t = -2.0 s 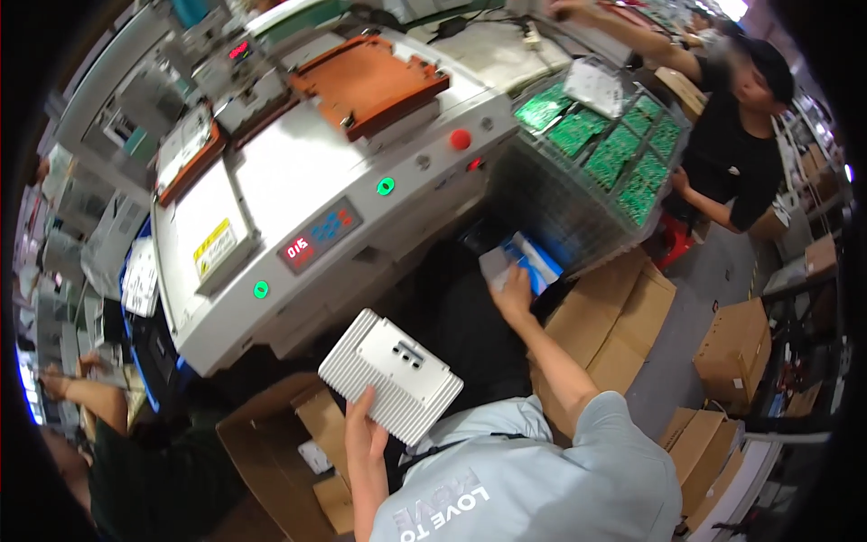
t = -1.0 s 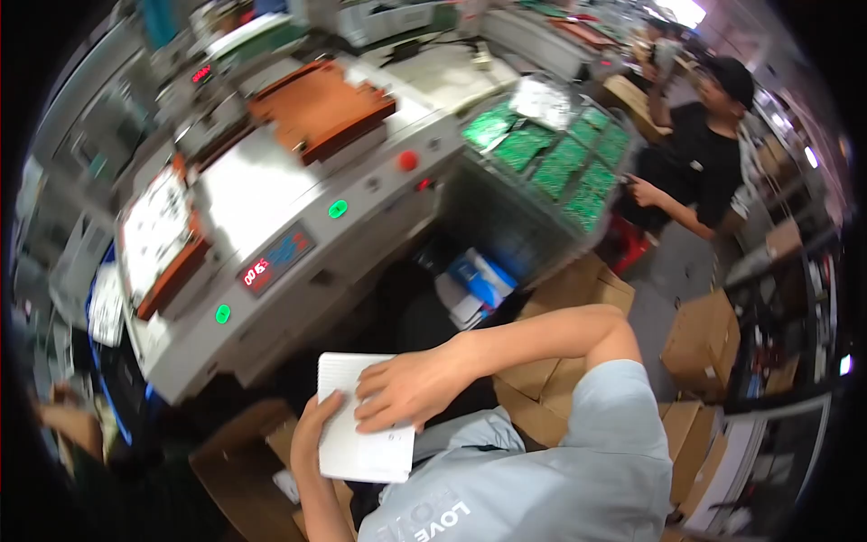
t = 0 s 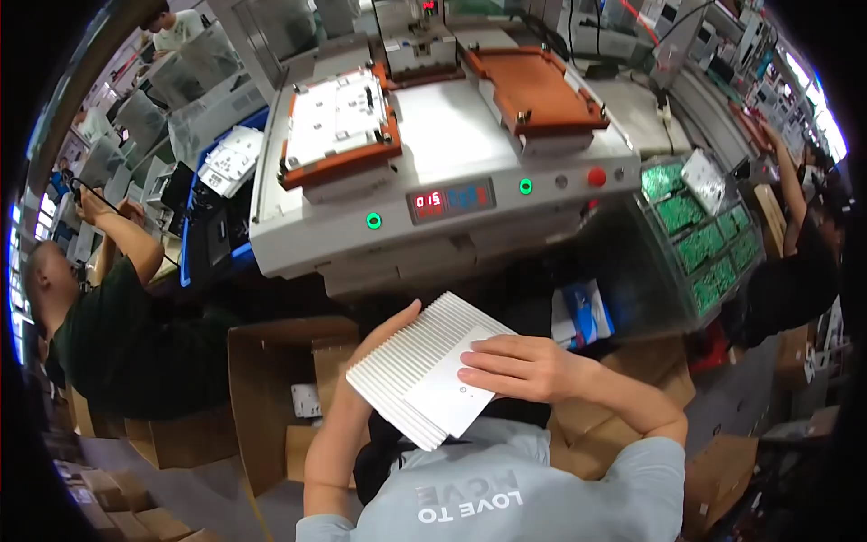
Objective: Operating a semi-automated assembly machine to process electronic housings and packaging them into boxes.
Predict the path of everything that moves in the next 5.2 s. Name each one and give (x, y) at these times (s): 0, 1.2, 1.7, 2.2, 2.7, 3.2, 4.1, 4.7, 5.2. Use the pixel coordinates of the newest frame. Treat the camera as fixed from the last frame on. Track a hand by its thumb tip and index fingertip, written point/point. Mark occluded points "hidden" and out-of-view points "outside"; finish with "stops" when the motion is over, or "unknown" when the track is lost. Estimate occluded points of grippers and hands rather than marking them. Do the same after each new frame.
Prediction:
white ribbed housing: (431, 369) (530, 65) (546, 75) (535, 87) stops
right hand: (490, 386)/(467, 368) (560, 54)/(556, 63) (575, 58)/(574, 69) (563, 87)/(570, 93) (554, 56)/(566, 71) (541, 52)/(548, 56) (594, 109)/(591, 115) (346, 174)/(329, 147) (328, 191)/(319, 162)

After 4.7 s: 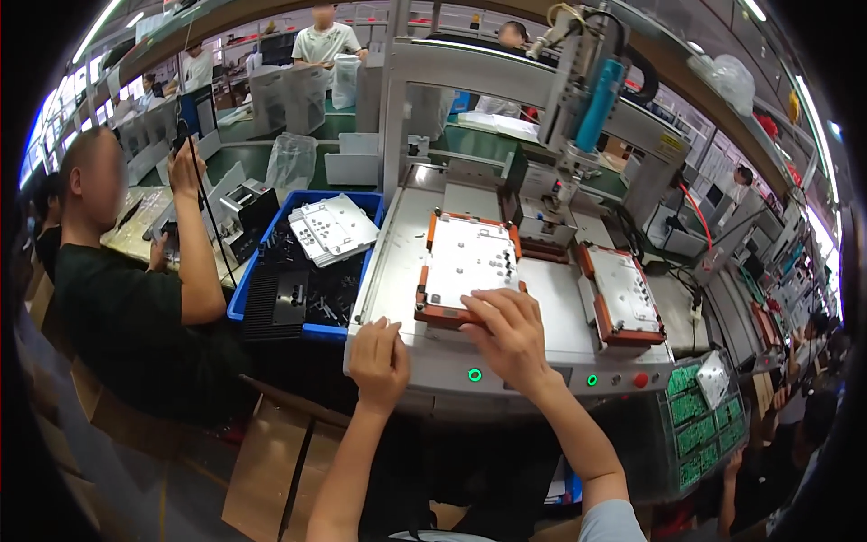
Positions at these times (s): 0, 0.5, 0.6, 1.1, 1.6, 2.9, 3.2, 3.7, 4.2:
left hand: (394, 337)/(397, 326) (396, 349)/(399, 336) (396, 354)/(400, 339) (389, 351)/(394, 339) (380, 336)/(383, 326) stops
right hand: (469, 325)/(472, 299) (447, 331)/(450, 303) (447, 338)/(450, 307) (485, 328)/(494, 288) (507, 347)/(524, 305) (571, 396)/(587, 379) (557, 398)/(584, 380) stops

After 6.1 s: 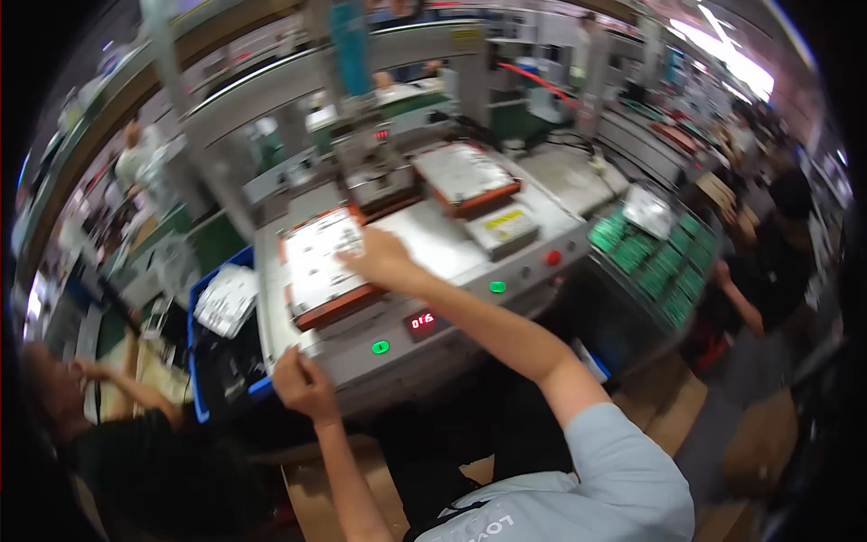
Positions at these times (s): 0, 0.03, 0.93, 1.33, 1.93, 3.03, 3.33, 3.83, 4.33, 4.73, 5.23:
white ribbed housing: (322, 260) (322, 259) (648, 191) (646, 208) (642, 211) (579, 182) (582, 177) stops
white ribbed housing: (648, 211) (648, 211) (648, 211) (648, 211) (652, 211) (589, 170) (595, 166) hidden hidden hidden hidden
left hand: (300, 358)/(295, 348) (299, 358)/(294, 348) (287, 360)/(284, 350) (288, 363)/(284, 353) (278, 370)/(274, 358) (279, 373)/(270, 370) (274, 374)/(267, 368) (294, 363)/(293, 356) (243, 357)/(235, 347) (238, 324)/(230, 322) (212, 308)/(201, 312)
right hand: (338, 260)/(367, 245) (337, 256)/(363, 243) (664, 198)/(660, 207) (658, 216)/(671, 228) (644, 210)/(654, 223) (579, 181)/(592, 171) (570, 196)/(569, 185) (581, 199)/(577, 202) (523, 414)/(518, 410) (500, 433)/(491, 429) (494, 437)/(486, 430)

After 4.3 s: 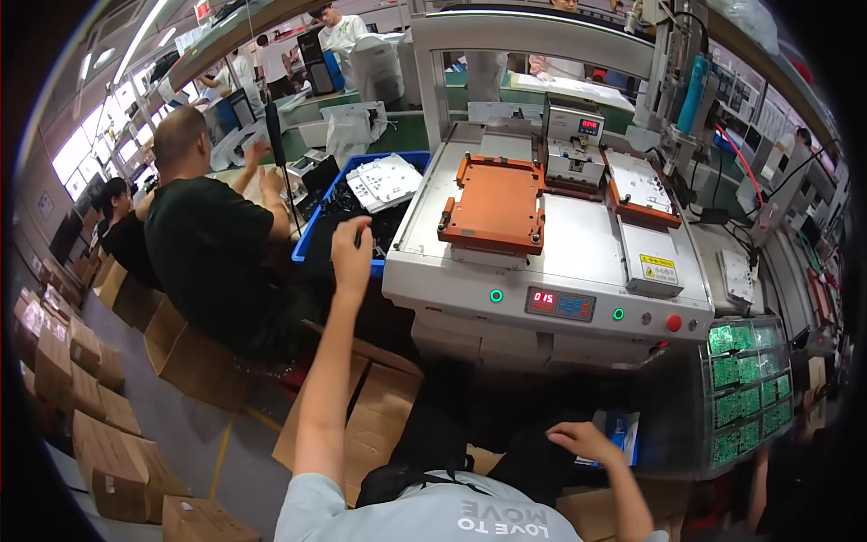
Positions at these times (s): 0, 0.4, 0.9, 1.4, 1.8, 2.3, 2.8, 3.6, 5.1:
white ribbed housing: (385, 182) (381, 177) (370, 175) (385, 182) (386, 161) (273, 366) (292, 412) (360, 367) (395, 396)
small black plastic insert: hidden hidden hidden hidden hidden hidden hidden (384, 335) (423, 380)
left hand: (371, 232)/(369, 221) (379, 207)/(373, 201) (361, 183)/(349, 181) (374, 188)/(363, 188) (370, 162)/(368, 163) (282, 345)/(296, 328) (302, 396)/(320, 385) (361, 349)/(394, 335) (377, 407)/(387, 395)
right hand: (553, 438)/(551, 432) (521, 441)/(517, 432) (514, 441)/(513, 430) (522, 437)/(520, 430) (524, 435)/(521, 429) (405, 280)/(395, 272) (391, 246)/(389, 244) (388, 345)/(383, 331) (429, 383)/(432, 372)

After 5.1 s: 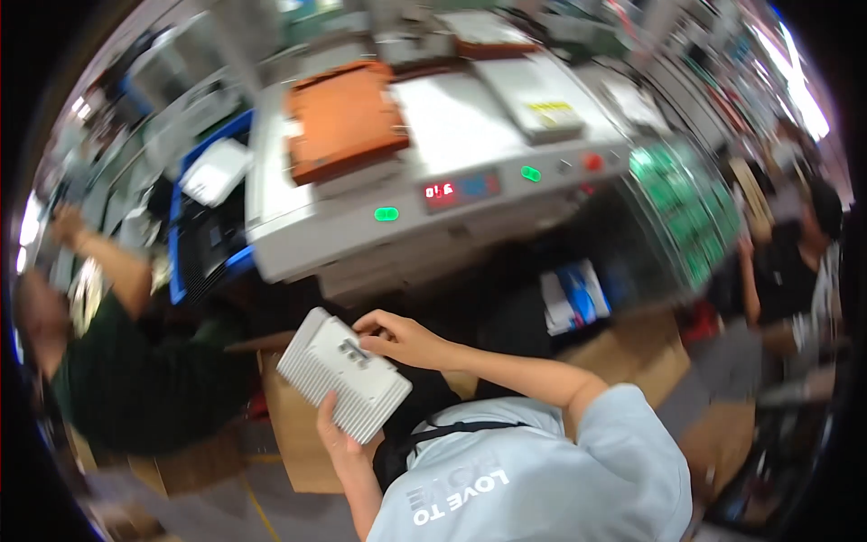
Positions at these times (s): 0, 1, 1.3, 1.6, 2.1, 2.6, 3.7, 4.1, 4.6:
white ribbed housing: (344, 374) (431, 344) (432, 344) (430, 343) (432, 345) (434, 344) (444, 366) (439, 365) (423, 289)
thin white cover panel: hidden hidden hidden hidden hidden (555, 301) (469, 388) (469, 381) (428, 368)
left hand: (336, 394)/(337, 375) (422, 349)/(432, 328) (422, 348)/(430, 331) (420, 350)/(428, 335) (417, 357)/(421, 347) (413, 355)/(417, 345) (434, 337)/(446, 329) (436, 333)/(451, 323) (330, 319)/(373, 279)
right hand: (366, 342)/(363, 328) (559, 299)/(564, 295) (558, 299)/(564, 289) (561, 302)/(569, 294) (559, 304)/(565, 298) (545, 313)/(565, 294) (502, 386)/(458, 371) (510, 381)/(464, 364) (483, 298)/(470, 275)

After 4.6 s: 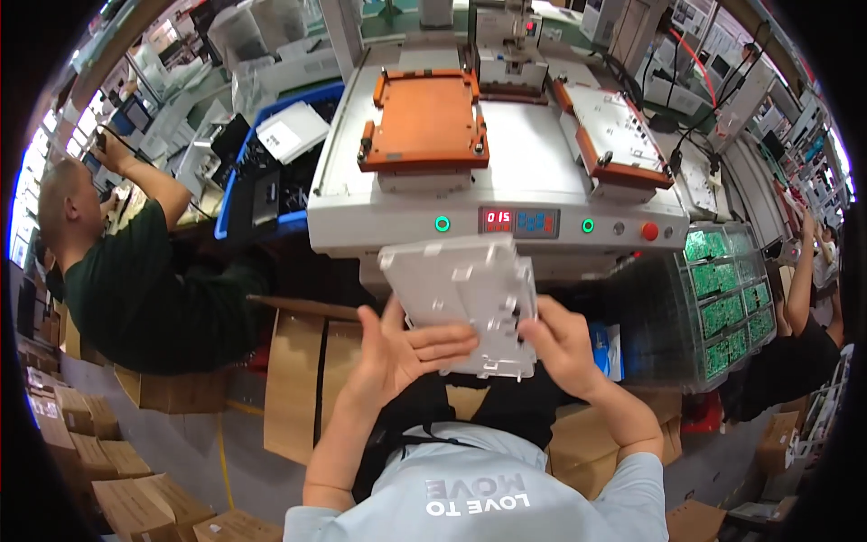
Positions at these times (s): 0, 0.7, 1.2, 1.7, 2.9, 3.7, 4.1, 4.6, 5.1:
white ribbed housing: (461, 306) (386, 309) (459, 317) (478, 107) (427, 116) (421, 108) (424, 105) (424, 113) (424, 113)
thin white cover panel: (440, 380) (384, 338) (450, 344) hidden hidden hidden hidden hidden hidden
left hand: (366, 308)/(416, 282) (312, 357)/(368, 314) (379, 335)/(443, 314) (501, 177)/(480, 109) (442, 132)/(431, 110) (430, 130)/(424, 106) (430, 119)/(426, 111) (415, 237)/(411, 202) (434, 253)/(442, 227)
right hand: (514, 332)/(508, 307) (404, 369)/(381, 351) (463, 381)/(452, 356) (524, 124)/(528, 101) (466, 74)/(461, 71) (461, 146)/(463, 138) (471, 174)/(474, 149) (550, 256)/(563, 229) (545, 251)/(580, 227)

